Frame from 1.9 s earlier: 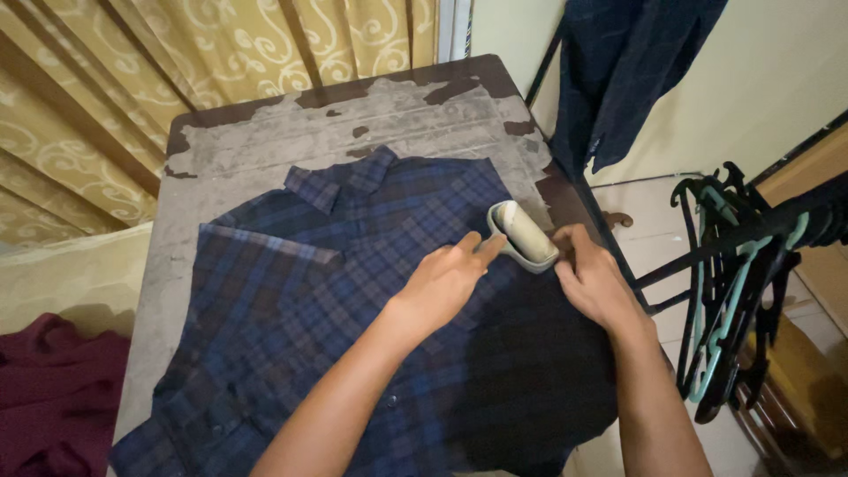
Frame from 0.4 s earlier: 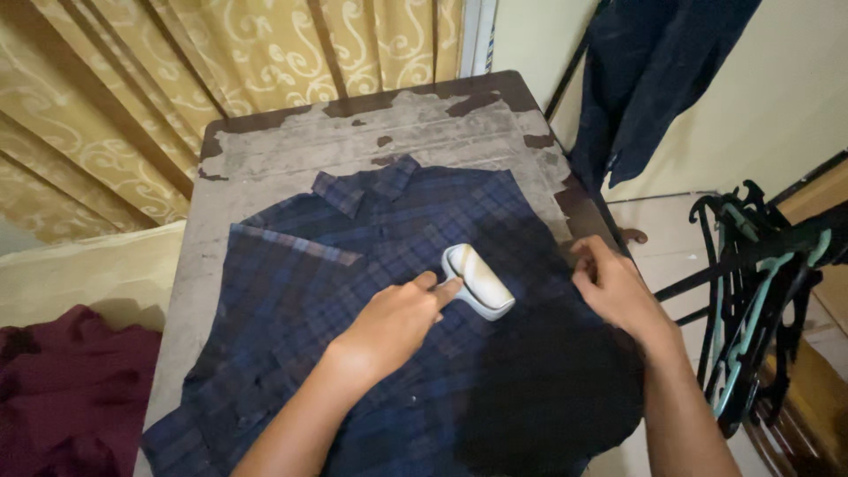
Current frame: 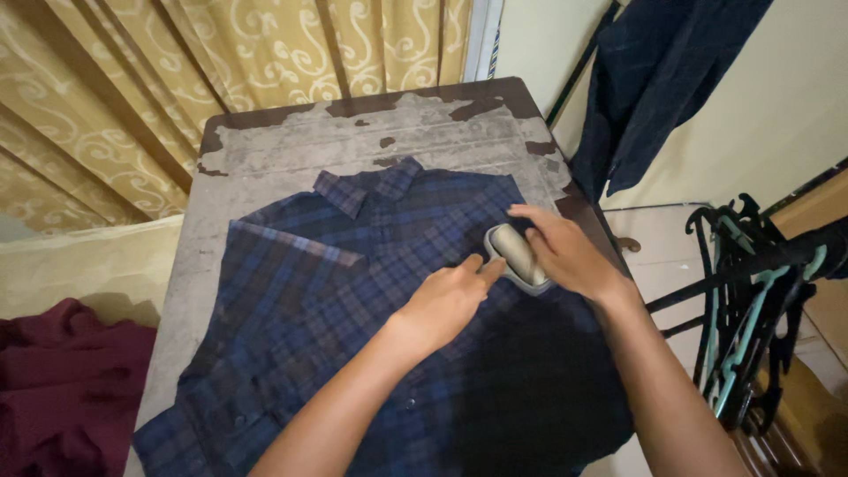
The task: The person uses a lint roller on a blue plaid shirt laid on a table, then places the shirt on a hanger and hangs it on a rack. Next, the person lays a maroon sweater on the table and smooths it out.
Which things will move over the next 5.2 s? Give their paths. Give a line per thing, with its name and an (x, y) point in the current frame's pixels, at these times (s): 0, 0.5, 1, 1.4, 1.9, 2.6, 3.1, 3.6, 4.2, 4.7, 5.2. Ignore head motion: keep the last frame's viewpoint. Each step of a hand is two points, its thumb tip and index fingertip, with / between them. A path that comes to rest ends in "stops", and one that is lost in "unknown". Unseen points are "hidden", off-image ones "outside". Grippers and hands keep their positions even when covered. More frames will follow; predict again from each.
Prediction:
light blue lint roller: (511, 261) (446, 291) (483, 255) (495, 246) (487, 237) (490, 231) (501, 212) (489, 199) (453, 236) (458, 239) (425, 263)
left hand: (479, 292)/(497, 259) (408, 329)/(427, 291) (445, 287)/(465, 253) (453, 277)/(478, 241) (448, 268)/(471, 235) (454, 258)/(473, 230) (469, 239)/(484, 210) (464, 230)/(473, 202) (428, 266)/(441, 236) (439, 275)/(446, 247) (393, 296)/(415, 260)
right hand: (530, 231)/(513, 209) (517, 246)/(515, 213) (537, 243)/(530, 214) (544, 239)/(541, 213) (548, 240)/(541, 209) (549, 239)/(544, 206) (548, 239)/(545, 205) (547, 239)/(541, 206) (525, 243)/(522, 215) (531, 248)/(526, 217) (485, 252)/(486, 218)

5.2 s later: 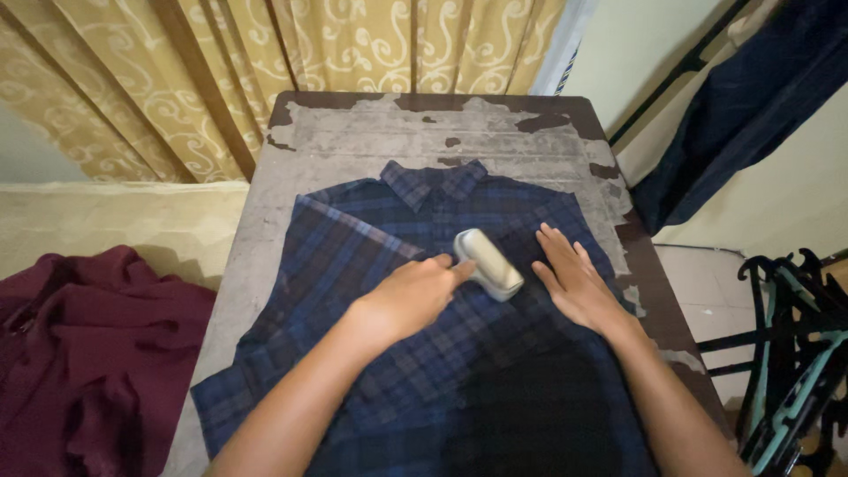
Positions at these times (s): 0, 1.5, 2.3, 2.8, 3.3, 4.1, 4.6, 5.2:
light blue lint roller: (482, 266) (458, 288) (442, 297) (393, 327) (488, 305) (574, 269) (602, 262) (560, 236)
left hand: (446, 294)/(473, 262) (416, 328)/(443, 289) (397, 340)/(422, 296) (343, 368)/(375, 324) (443, 339)/(473, 303) (537, 294)/(561, 267) (558, 280)/(593, 252) (489, 257)/(543, 221)
right hand: (536, 265)/(540, 231) (489, 282)/(489, 244) (485, 286)/(490, 245) (486, 286)/(492, 245) (522, 262)/(515, 240) (633, 220)/(606, 208) (653, 221)/(624, 210) (605, 226)/(598, 203)

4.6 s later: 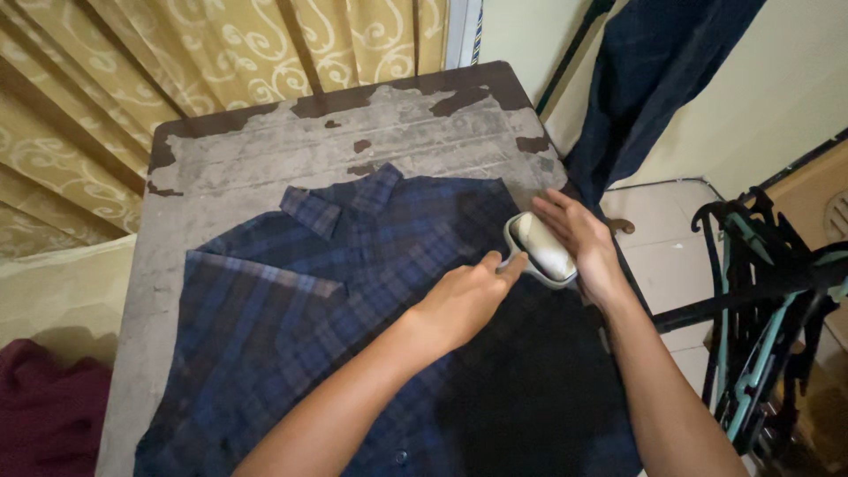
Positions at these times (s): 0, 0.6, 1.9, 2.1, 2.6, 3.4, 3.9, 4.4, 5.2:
light blue lint roller: (534, 253) (476, 240) (202, 160) (205, 159) (221, 157) stops
dark gray plastic hanger: hidden hidden hidden hidden hidden hidden hidden (808, 310) (742, 251)
left hand: (488, 287)/(519, 250) (404, 282)/(451, 234) (179, 198)/(173, 165) (191, 193)/(174, 159) (217, 187)/(186, 148) (541, 236)/(562, 198) (791, 229)/(814, 219) outside (755, 185)/(816, 156)
right hand: (575, 204)/(549, 192) (525, 220)/(516, 193) (236, 178)/(213, 148) (237, 176)/(214, 146) (253, 177)/(241, 137) (604, 248)/(612, 213) outside outside outside

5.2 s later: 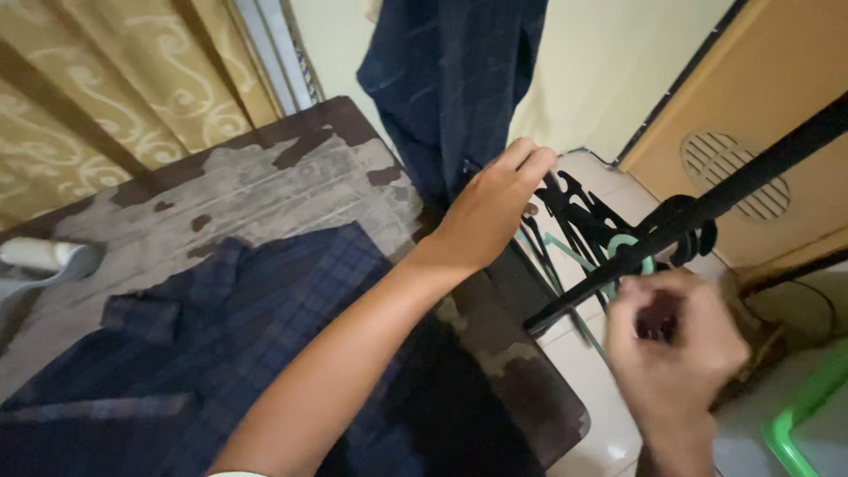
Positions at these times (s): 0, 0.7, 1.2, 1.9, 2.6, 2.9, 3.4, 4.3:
dark gray plastic hanger: (533, 252) (500, 204) (440, 209) (427, 312) (283, 413) (219, 441) (215, 421) (276, 413)
left hand: (528, 191)/(556, 159) (469, 144)/(493, 105) (396, 191)/(405, 160) (380, 318)/(394, 269) (211, 460)/(193, 440) (135, 458)/(112, 442) (128, 458)/(97, 408) outside/(212, 425)
right hand: (630, 271)/(643, 275) (501, 186)/(510, 190) (440, 157)/(455, 182) (411, 327)/(428, 342) (276, 442)/(314, 458) (214, 456)/(227, 394) outside/(136, 411) outside/(240, 377)

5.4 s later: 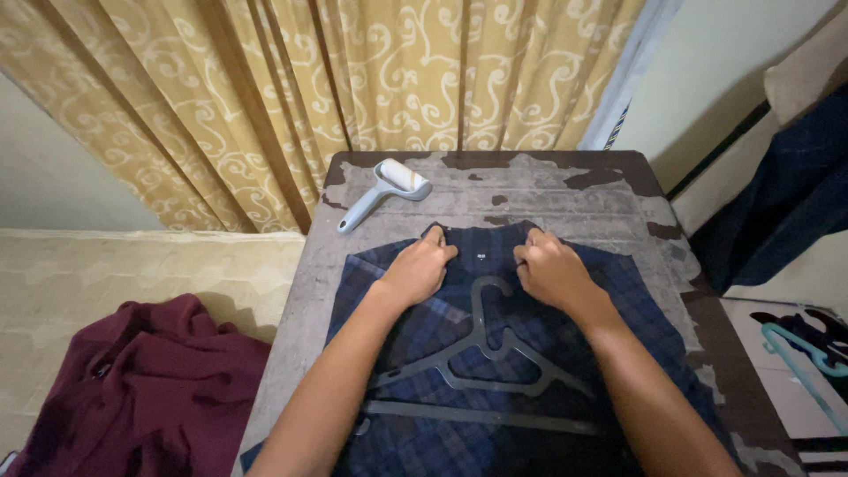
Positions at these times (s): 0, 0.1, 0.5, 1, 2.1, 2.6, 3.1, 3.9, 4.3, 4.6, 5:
dark gray plastic hanger: (488, 374) (488, 374) (488, 374) (492, 351) (497, 342) (508, 344) (506, 341) (502, 252) (506, 237) (529, 232) (557, 232)
left hand: (440, 267)/(452, 256) (439, 269)/(449, 257) (438, 272)/(452, 258) (438, 267)/(459, 244) (474, 391)/(482, 348) (480, 392)/(496, 350) (486, 408)/(498, 349) (466, 287)/(487, 246) (471, 270)/(492, 232) (486, 272)/(490, 262) (463, 288)/(491, 260)
right hand: (524, 267)/(519, 262) (526, 269)/(521, 262) (518, 302)/(515, 274) (516, 337)/(509, 310) (517, 400)/(509, 348) (529, 396)/(520, 351) (522, 400)/(516, 344) (512, 295)/(507, 251) (513, 272)/(506, 233) (532, 266)/(529, 230) (552, 260)/(554, 227)

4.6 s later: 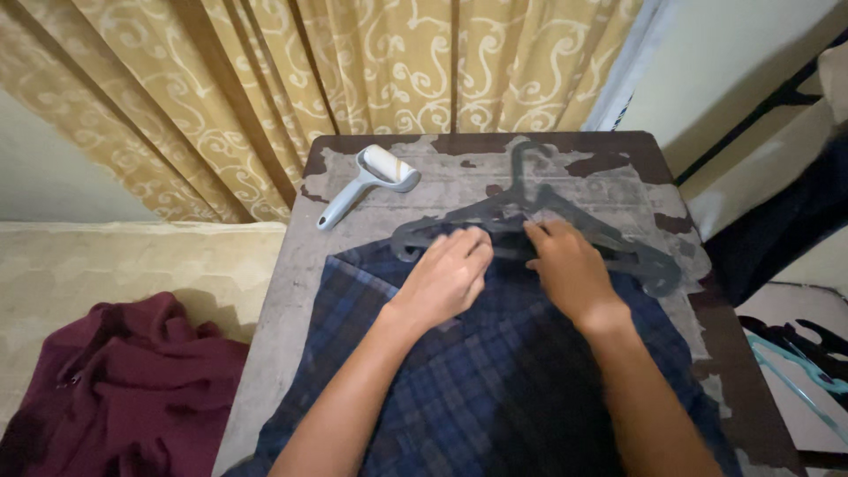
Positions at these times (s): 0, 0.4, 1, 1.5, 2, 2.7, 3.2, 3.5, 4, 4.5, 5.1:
dark gray plastic hanger: (529, 225) (561, 224) (580, 223) (501, 234) (464, 247) (469, 242) (470, 240) (467, 236) (467, 232) (462, 236) (461, 254)
blue plaid shirt: (488, 379) (488, 379) (483, 369) (489, 367) (493, 364) (487, 367) (491, 364) (493, 363) (494, 363) (490, 360) (474, 361)
left hand: (479, 274)/(484, 262) (454, 289)/(485, 258) (431, 259)/(448, 239) (451, 264)/(465, 244) (456, 268)/(454, 239) (466, 287)/(456, 241) (458, 281)/(459, 236) (459, 277)/(456, 236) (460, 276)/(454, 237) (447, 279)/(449, 240) (431, 288)/(448, 254)
right hand: (530, 265)/(528, 224) (553, 258)/(556, 221) (579, 261)/(578, 229) (518, 272)/(502, 234) (476, 278)/(465, 240) (473, 277)/(468, 235) (470, 279)/(467, 241) (507, 305)/(499, 284) (479, 293)/(499, 285) (536, 279)/(553, 268) (587, 266)/(579, 263)

